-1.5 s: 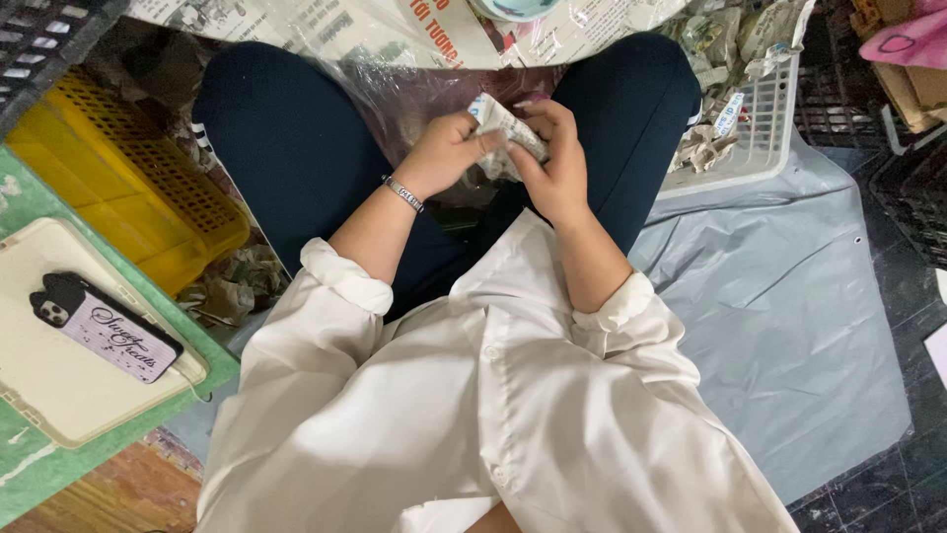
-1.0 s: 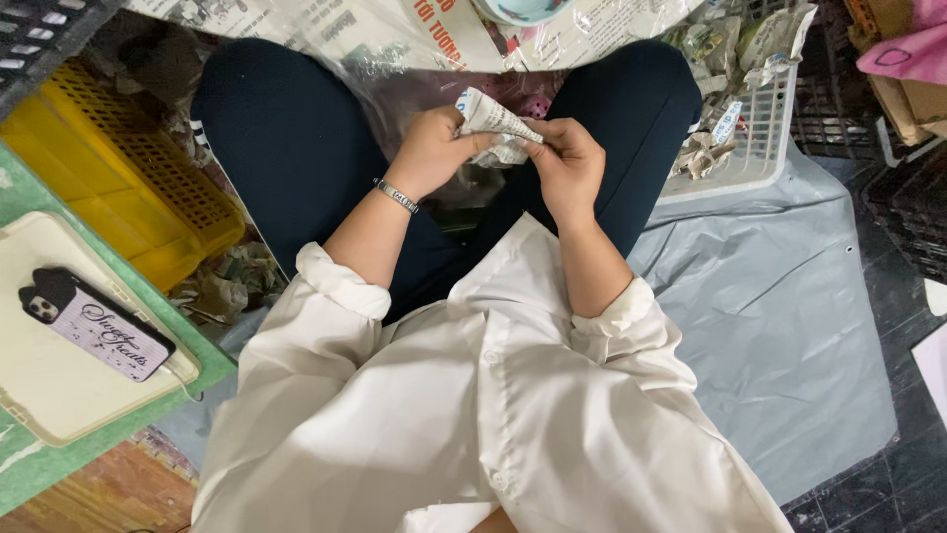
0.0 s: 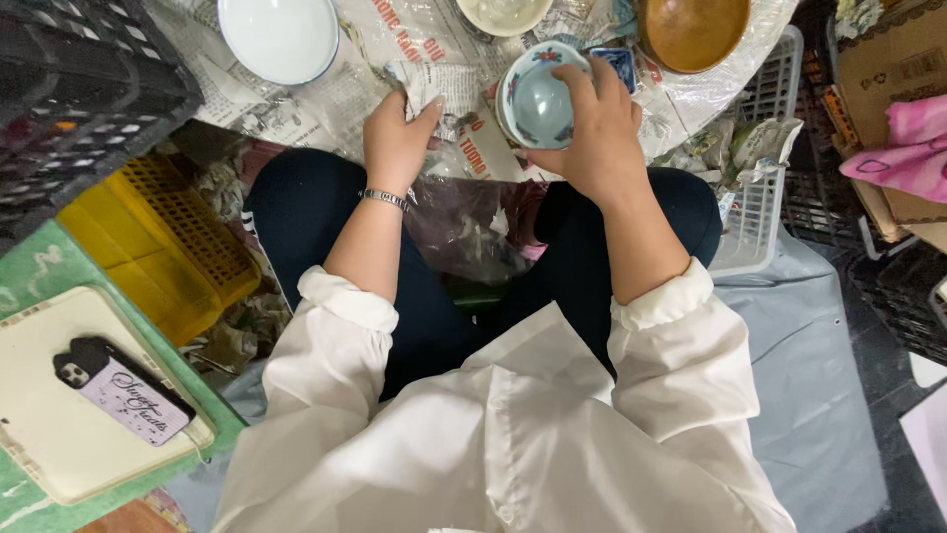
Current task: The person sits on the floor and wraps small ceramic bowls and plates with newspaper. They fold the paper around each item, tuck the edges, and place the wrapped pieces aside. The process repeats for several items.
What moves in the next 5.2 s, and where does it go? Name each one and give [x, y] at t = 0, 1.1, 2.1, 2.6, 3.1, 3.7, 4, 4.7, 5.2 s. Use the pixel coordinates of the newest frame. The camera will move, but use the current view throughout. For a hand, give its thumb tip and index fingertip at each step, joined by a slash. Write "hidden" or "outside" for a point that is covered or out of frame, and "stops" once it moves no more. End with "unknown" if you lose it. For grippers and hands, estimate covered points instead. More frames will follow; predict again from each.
light blue floral bowl: [543, 98] [461, 88] [460, 97] [460, 97] [460, 97] [460, 97] [460, 97] hidden hidden
newspaper sheet with blue and yellow print: hidden hidden outside outside outside outside outside [461, 6] [464, 11]
left hand: [438, 103]/[429, 101] [433, 94]/[403, 63] outside outside [410, 30]/[438, 4] [419, 33]/[445, 5] [383, 16]/outside [408, 11]/outside [414, 5]/outside
right hand: [529, 156]/[557, 70] [462, 161]/[459, 83] outside outside [455, 33]/outside [483, 12]/outside [482, 24]/outside [468, 35]/outside [476, 33]/outside

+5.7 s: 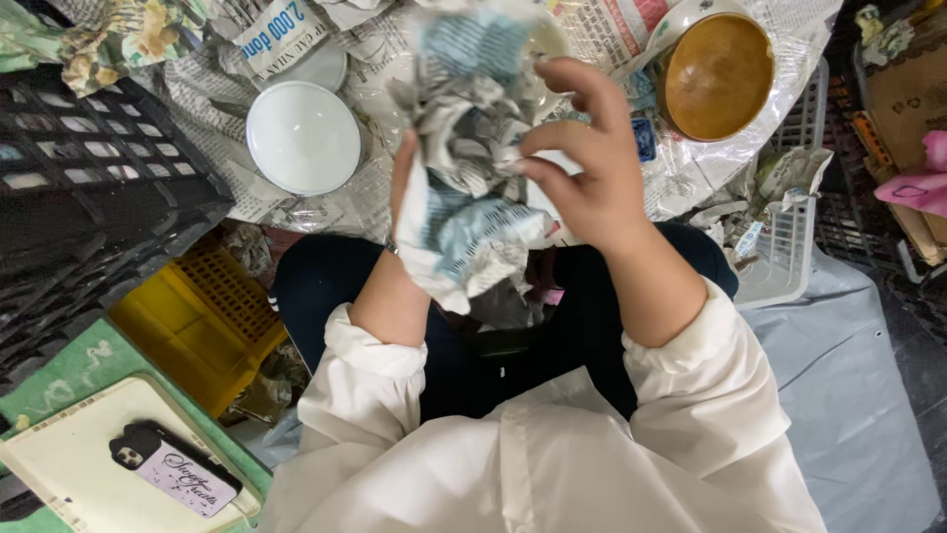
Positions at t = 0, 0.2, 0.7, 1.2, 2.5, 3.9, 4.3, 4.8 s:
newspaper sheet with blue and yellow print: [471, 155] [450, 149] [469, 146] [481, 138] [474, 171] [484, 167] [461, 148] [474, 160]
small pale ceramic cup: hidden hidden hidden hidden [452, 131] [514, 142] [738, 67] [735, 75]
left hand: [407, 124]/[462, 96] [373, 115]/[434, 91] [424, 142]/[405, 82] [463, 150]/[429, 78] [385, 134]/[428, 108] [436, 126]/[458, 115] [394, 111]/[419, 101] [398, 124]/[400, 103]
right hand: [513, 170]/[527, 153] [558, 162]/[573, 141] [528, 161]/[527, 132] [520, 155]/[526, 145] [606, 103]/[599, 77] [533, 144]/[549, 134] [772, 67]/[779, 65] [764, 86]/[781, 86]

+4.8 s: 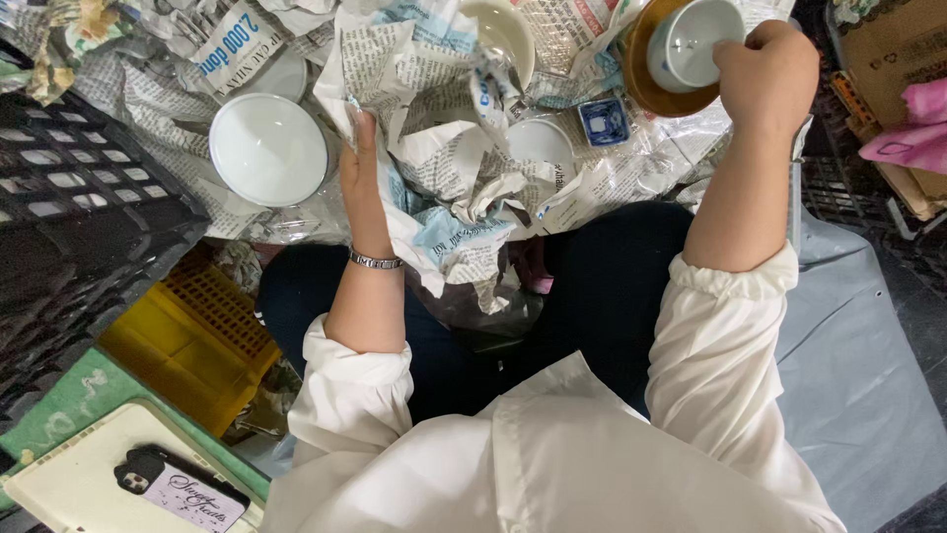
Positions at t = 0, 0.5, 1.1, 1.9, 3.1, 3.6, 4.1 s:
newspaper sheet with blue and yellow print: [441, 155] [455, 204] [677, 380] [661, 377] [686, 387] [635, 396] [642, 372]
small pale ceramic cup: [695, 44] [666, 83] hidden hidden hidden hidden hidden
left hand: [357, 126]/[361, 105] [381, 174]/[402, 153] [584, 380]/[582, 322] [612, 432]/[644, 379] [592, 392]/[647, 355] [624, 340]/[660, 325] [552, 340]/[598, 315]
right hand: [725, 53]/[743, 51] [708, 58]/[742, 63] [694, 398]/[790, 377] [698, 351]/[723, 342] [850, 407]/[838, 375] [651, 407]/[647, 361] [682, 372]/[684, 342]

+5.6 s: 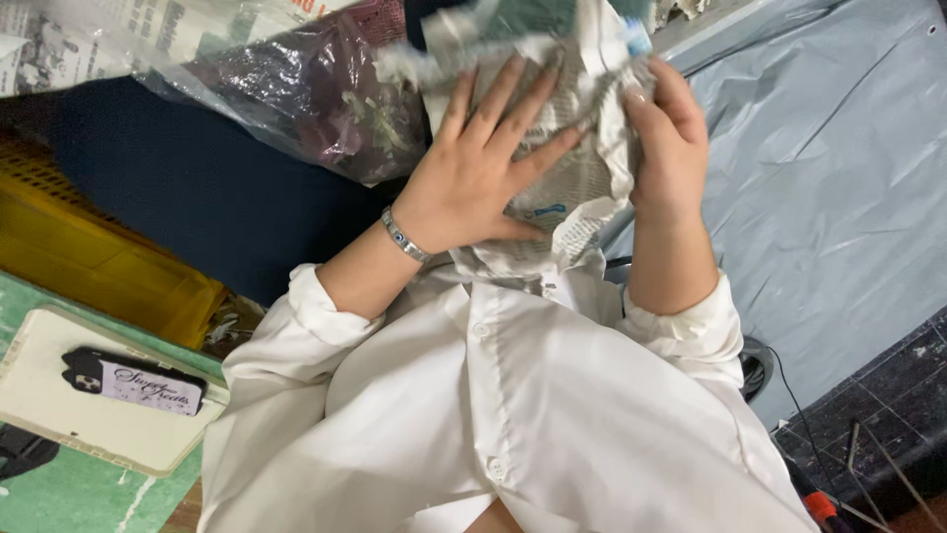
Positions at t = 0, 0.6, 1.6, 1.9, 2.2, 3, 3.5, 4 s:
newspaper sheet with blue and yellow print: [540, 141] [513, 141] [524, 159] [534, 161] [515, 141] [528, 104] [534, 87] [539, 83]
left hand: [539, 248]/[582, 128] [519, 237]/[547, 164] [444, 189]/[458, 187] [433, 204]/[472, 169] [446, 179]/[468, 135] [556, 202]/[569, 160] [547, 185]/[559, 89] [553, 169]/[532, 63]
right hand: [628, 99]/[632, 60] [594, 163]/[564, 150] [604, 182]/[603, 154] [596, 196]/[591, 159] [595, 158]/[596, 137] [598, 119]/[613, 73] [616, 115]/[633, 66] [549, 204]/[542, 187]

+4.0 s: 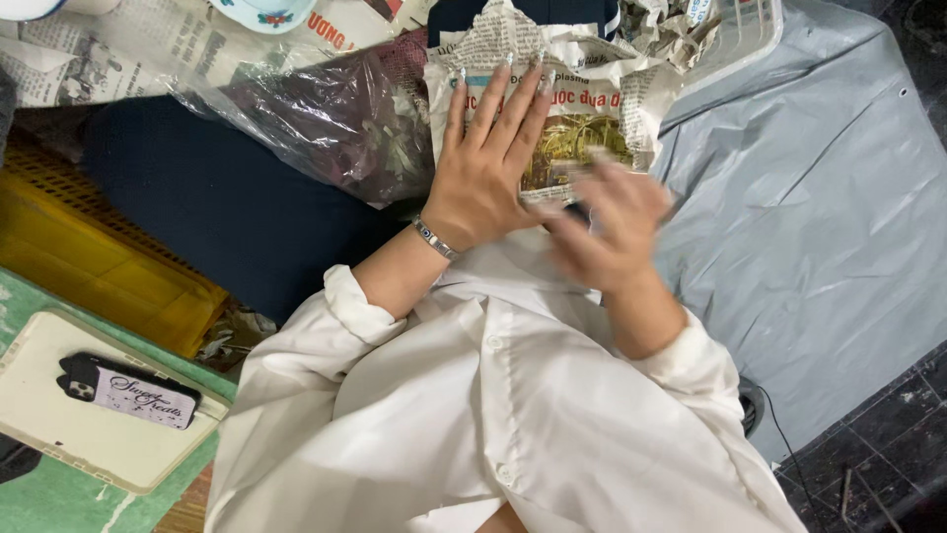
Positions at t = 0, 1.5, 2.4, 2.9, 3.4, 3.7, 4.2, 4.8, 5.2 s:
newspaper sheet with blue and yellow print: [547, 111] [557, 103] [796, 43] [521, 141] [533, 102] [535, 101] [542, 104] [537, 87] [607, 65]
left hand: [557, 190]/[542, 92] [556, 163]/[479, 61] [465, 150]/[420, 84] [470, 174]/[455, 131] [477, 138]/[474, 118] [488, 129]/[481, 85] [543, 163]/[520, 72] [537, 145]/[488, 65] [528, 165]/[497, 95]
right hand: [552, 221]/[548, 205] [563, 211]/[588, 166] [763, 108]/[776, 67] [579, 199]/[559, 167] [594, 75]/[618, 101] [592, 72]/[610, 86] [619, 77]/[608, 104] [589, 119]/[601, 87] [650, 98]/[628, 97]

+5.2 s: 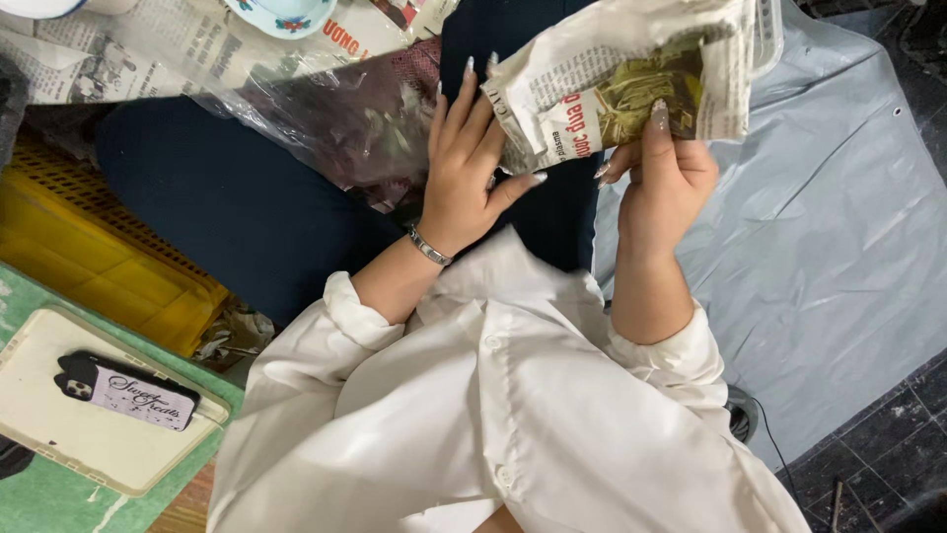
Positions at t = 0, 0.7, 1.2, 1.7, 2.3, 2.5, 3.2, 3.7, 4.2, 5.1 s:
light blue floral bowl: [281, 13] [281, 13] [281, 13] [281, 13] outside outside outside outside outside outside
newspaper sheet with blue and yellow print: [621, 86] [552, 144] [544, 117] [476, 94] outside [170, 8] outside outside outside hidden
left hand: [539, 177]/[513, 107] [508, 173]/[524, 146] [515, 150]/[506, 147] [464, 165]/[397, 59] [166, 36]/[155, 21] [187, 50]/[181, 43] [164, 12]/[179, 6] outside outside outside
right hand: [661, 120]/[639, 117] [580, 185]/[580, 157] [576, 117]/[603, 131] [514, 113]/[532, 86] [282, 53]/outside [288, 21]/outside outside [316, 36]/[289, 33] outside outside

